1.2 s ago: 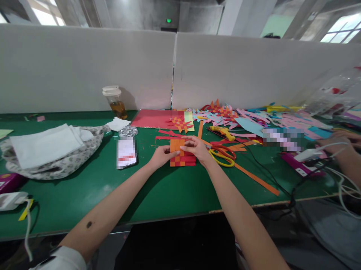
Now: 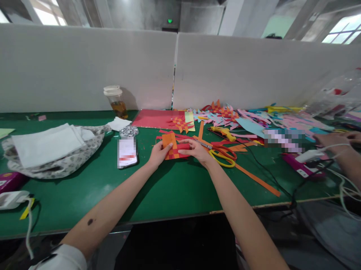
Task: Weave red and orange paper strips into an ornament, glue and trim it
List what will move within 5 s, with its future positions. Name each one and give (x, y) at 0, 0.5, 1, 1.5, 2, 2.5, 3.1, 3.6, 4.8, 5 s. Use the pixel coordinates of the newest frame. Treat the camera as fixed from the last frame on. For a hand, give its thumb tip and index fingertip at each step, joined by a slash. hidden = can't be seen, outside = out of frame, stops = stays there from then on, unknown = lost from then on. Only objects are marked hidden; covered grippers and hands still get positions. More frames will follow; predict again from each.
red and orange woven paper ornament: (174, 149) (174, 148) (171, 143) (173, 145) (175, 151) (174, 156) (183, 158) (182, 159) (180, 157) (179, 157)
left hand: (173, 143)/(172, 142) (176, 147)/(172, 142) (171, 142)/(166, 138) (174, 144)/(169, 140) (175, 145)/(171, 140) (169, 141)/(166, 138) (181, 160)/(175, 163) (181, 160)/(175, 162) (180, 159)/(176, 162) (179, 157)/(175, 162)
right hand: (180, 152)/(179, 143) (181, 149)/(182, 141) (184, 140)/(186, 137) (180, 148)/(181, 138) (180, 151)/(181, 147) (179, 156)/(179, 151) (183, 149)/(185, 150) (184, 146)/(186, 148) (220, 133)/(228, 131) (223, 129)/(230, 126)

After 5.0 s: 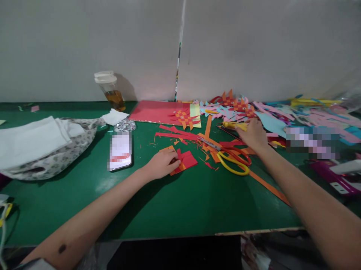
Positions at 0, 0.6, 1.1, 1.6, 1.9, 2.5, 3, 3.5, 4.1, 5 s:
yellow hot glue gun: (240, 127) (211, 134) (197, 142) stops
right hand: (236, 127)/(246, 122) (213, 142)/(218, 133) (204, 153)/(204, 141) (206, 152)/(203, 142) stops

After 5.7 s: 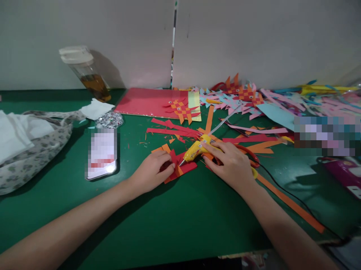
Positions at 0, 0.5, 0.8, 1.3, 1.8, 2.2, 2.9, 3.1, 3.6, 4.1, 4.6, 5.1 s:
yellow hot glue gun: (199, 148) (211, 140) (222, 137) (224, 135) (229, 133) (228, 132) (226, 134) (225, 133) (223, 134) stops
left hand: (174, 164)/(171, 170) (173, 169)/(173, 170) (169, 165)/(177, 167) (170, 166)/(181, 165) (170, 165)/(177, 167) (169, 165)/(182, 153) (168, 163)/(181, 158) (172, 166)/(176, 161) (173, 169)/(185, 165) (178, 167)/(180, 141) (178, 169)/(180, 148) (178, 169)/(176, 162)
right hand: (208, 155)/(204, 144) (215, 147)/(220, 131) (223, 142)/(232, 129) (226, 141)/(240, 130) (228, 141)/(245, 129) (227, 142)/(245, 129) (224, 143)/(243, 130) (224, 143)/(244, 129) (223, 143)/(242, 129) stops

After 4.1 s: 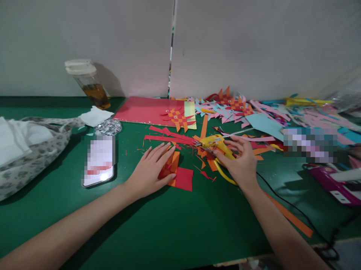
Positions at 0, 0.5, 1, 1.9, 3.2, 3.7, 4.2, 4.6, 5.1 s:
yellow hot glue gun: (215, 143) (215, 143) (215, 142) (198, 150) (198, 152) (198, 151) (199, 149) (197, 151) (197, 151)
left hand: (174, 173)/(176, 148) (174, 175)/(176, 155) (174, 175)/(172, 168) (170, 175)/(171, 171) stops
right hand: (216, 151)/(231, 138) (216, 151)/(231, 138) (216, 151)/(230, 138) (205, 157)/(208, 142) (207, 157)/(206, 145) (206, 158)/(205, 145) (206, 157)/(207, 144) (204, 159)/(205, 147) (203, 159)/(202, 146)

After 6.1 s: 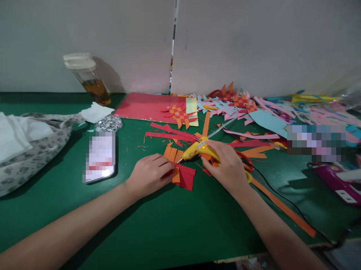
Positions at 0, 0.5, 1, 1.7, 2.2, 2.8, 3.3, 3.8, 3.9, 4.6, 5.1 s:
red and orange woven paper ornament: (177, 170) (176, 170) (176, 169) (176, 169) (177, 169) (176, 169) (176, 169) (176, 170) (176, 171) (176, 173) (185, 178)
yellow hot glue gun: (199, 148) (200, 147) (217, 140) stops
left hand: (172, 172)/(172, 169) (174, 172)/(166, 170) (174, 174)/(175, 169) (174, 173)/(178, 166) (173, 170)/(178, 164) (176, 171)/(175, 146) (175, 172)/(172, 156) (161, 163)/(168, 151) (161, 164)/(169, 151) (161, 170)/(172, 161) (171, 179)/(179, 175)
right hand: (205, 157)/(204, 142) (208, 155)/(207, 143) (219, 148)/(229, 137) stops

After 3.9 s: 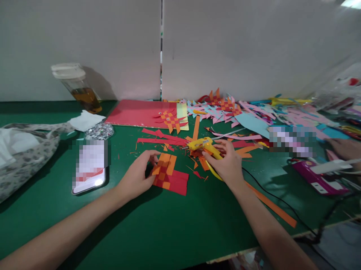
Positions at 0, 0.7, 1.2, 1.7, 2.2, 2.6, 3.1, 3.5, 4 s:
red and orange woven paper ornament: (167, 175) (168, 177) (176, 181) (177, 186) stops
yellow hot glue gun: (204, 145) (205, 145) (205, 143) (206, 142) (196, 147) (188, 154) (187, 154) (190, 151) (186, 154)
left hand: (152, 169)/(160, 156) (153, 175)/(163, 165) (162, 184)/(170, 179) (161, 185)/(171, 182) (159, 183)/(169, 182) (160, 182)/(169, 181) (161, 182)/(169, 181) (161, 181)/(164, 182) (161, 182)/(164, 183)
right hand: (204, 152)/(215, 142) (205, 152)/(215, 141) (206, 151)/(216, 141) (207, 150)/(217, 141) (201, 156)/(207, 145) (198, 161)/(197, 152) (198, 160)/(197, 155) (202, 160)/(206, 165) (197, 163)/(203, 169)

